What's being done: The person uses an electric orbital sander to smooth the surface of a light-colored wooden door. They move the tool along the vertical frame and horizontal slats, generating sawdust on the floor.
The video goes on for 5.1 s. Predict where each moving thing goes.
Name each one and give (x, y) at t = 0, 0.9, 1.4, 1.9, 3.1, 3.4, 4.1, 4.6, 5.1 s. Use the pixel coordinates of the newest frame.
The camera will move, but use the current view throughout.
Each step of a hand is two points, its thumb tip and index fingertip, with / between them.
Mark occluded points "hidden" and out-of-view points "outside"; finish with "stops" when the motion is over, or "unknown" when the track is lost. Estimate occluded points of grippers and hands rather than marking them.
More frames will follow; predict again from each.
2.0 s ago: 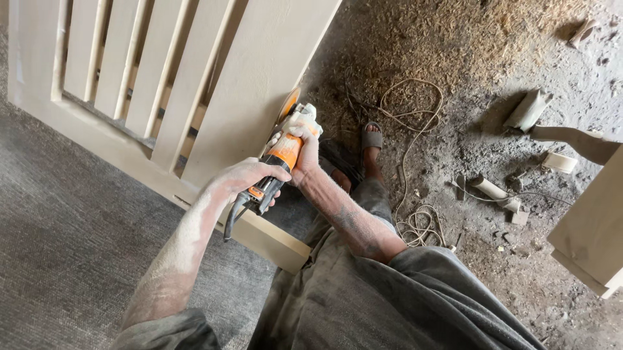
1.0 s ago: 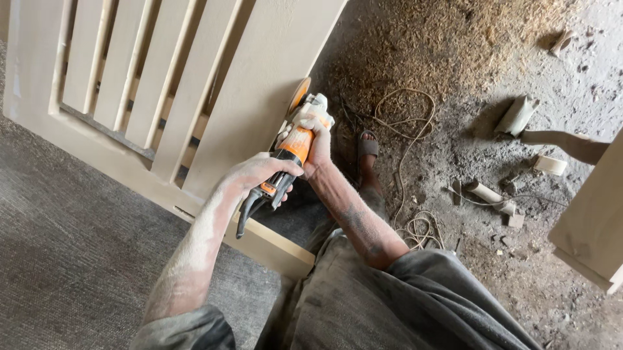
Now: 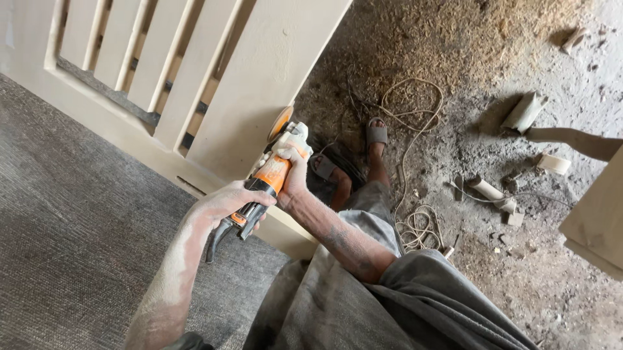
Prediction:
orange and black electric sander: (274, 172) (280, 155) (290, 170) (289, 174) (285, 168) (286, 163) (287, 159) stops
left hand: (274, 199)/(267, 199) (279, 186)/(278, 188) (287, 201)/(288, 192) (289, 204)/(285, 203) (286, 201)/(281, 203) (287, 198)/(284, 197) (288, 192)/(285, 185) (289, 190)/(285, 183) (292, 190)/(288, 178)
right hand: (280, 152)/(271, 151) (287, 135)/(279, 133) (292, 146)/(285, 148) (294, 151)/(287, 152) (288, 149)/(283, 149) (287, 145)/(283, 146) (288, 139)/(284, 140) (290, 136)/(284, 137) (292, 135)/(287, 136)

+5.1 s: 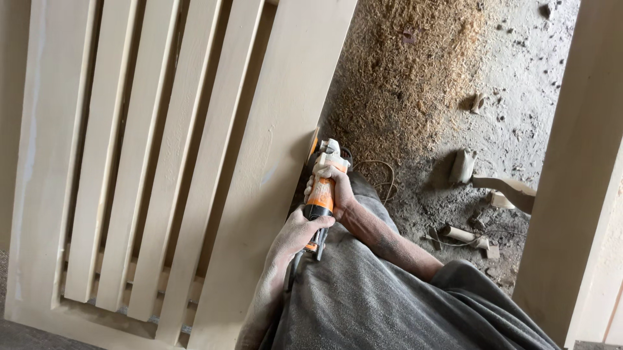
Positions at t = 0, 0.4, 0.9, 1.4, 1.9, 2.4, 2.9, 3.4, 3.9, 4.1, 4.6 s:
orange and black electric sander: (322, 192) (323, 185) (320, 184) (322, 201) (322, 201) (322, 195) (322, 189) (324, 176) stops
left hand: (332, 220)/(322, 213) (331, 213)/(321, 209) (330, 212)/(320, 208) (330, 229)/(324, 224) (330, 228)/(324, 221) (331, 221)/(323, 218) (330, 216)/(323, 211) (332, 202)/(324, 200) (333, 192)/(326, 190) stops
right hand: (321, 173)/(314, 176) (321, 166)/(314, 168) (318, 168)/(313, 169) (321, 183)/(315, 186) (320, 181)/(314, 182) (319, 177)/(315, 180) (320, 171)/(314, 173) (322, 159)/(316, 161) (323, 148)/(317, 150) (323, 151)/(317, 153) (322, 153)/(316, 155)

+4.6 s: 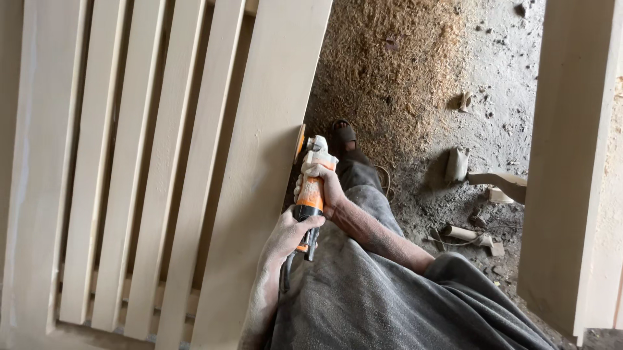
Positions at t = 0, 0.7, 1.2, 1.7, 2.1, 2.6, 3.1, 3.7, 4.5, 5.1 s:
orange and black electric sander: (311, 192) (313, 179) (314, 170) (316, 178) (315, 182) (314, 178) (312, 175) (318, 174) (314, 173) (314, 170)
left hand: (321, 216)/(312, 211) (322, 206)/(313, 202) (323, 197)/(314, 193) (325, 205)/(317, 201) (325, 209)/(317, 205) (323, 205)/(316, 202) (321, 203)/(314, 199) (328, 201)/(321, 198) (324, 202)/(318, 199) (324, 196)/(316, 192)
right hand: (309, 173)/(303, 174) (310, 160)/(305, 163) (310, 153)/(305, 155) (314, 160)/(309, 162) (313, 164)/(308, 167) (312, 160)/(308, 161) (309, 158)/(304, 161) (316, 156)/(309, 158) (311, 156)/(306, 158) (311, 151)/(307, 150)

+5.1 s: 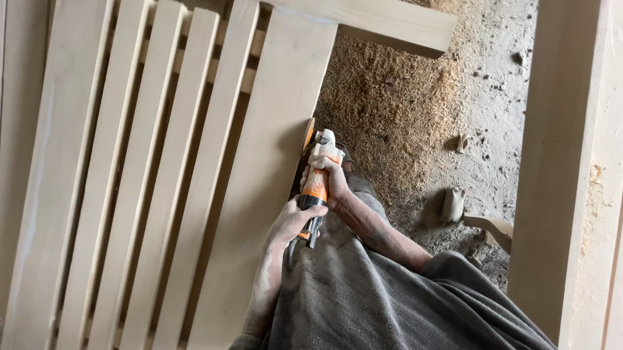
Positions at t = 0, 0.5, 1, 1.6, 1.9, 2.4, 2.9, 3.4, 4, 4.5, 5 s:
orange and black electric sander: (317, 182) (317, 180) (319, 177) (322, 169) (323, 178) stops
left hand: (325, 207)/(318, 204) (325, 207)/(317, 202) (328, 202)/(321, 197) (331, 196)/(325, 193) (331, 201)/(322, 195) stops
right hand: (315, 163)/(312, 163) (315, 162)/(310, 165) (317, 157)/(312, 158) (321, 151)/(314, 150) (320, 157)/(314, 153) (316, 159)/(311, 158) stops

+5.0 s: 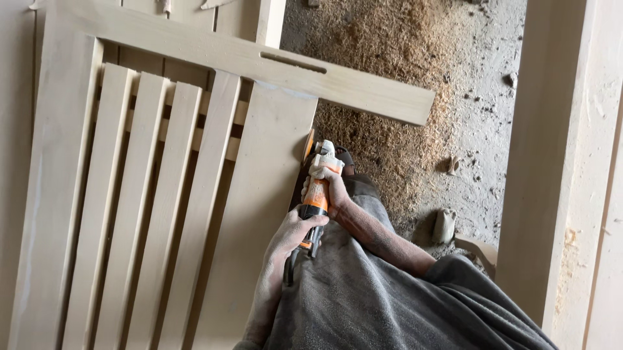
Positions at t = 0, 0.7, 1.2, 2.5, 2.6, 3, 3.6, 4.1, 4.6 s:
orange and black electric sander: (317, 192) (325, 178) (321, 197) (323, 187) (323, 185) (323, 180) stops
left hand: (327, 218)/(319, 214) (331, 208)/(324, 201) (326, 226)/(317, 221) (331, 214)/(321, 205) (330, 213)/(320, 204) (329, 208)/(321, 200) stops
right hand: (314, 175)/(310, 177) (325, 162)/(318, 162) (320, 181)/(313, 183) (320, 172)/(312, 171) (321, 169)/(313, 168) (322, 164)/(316, 163) stops

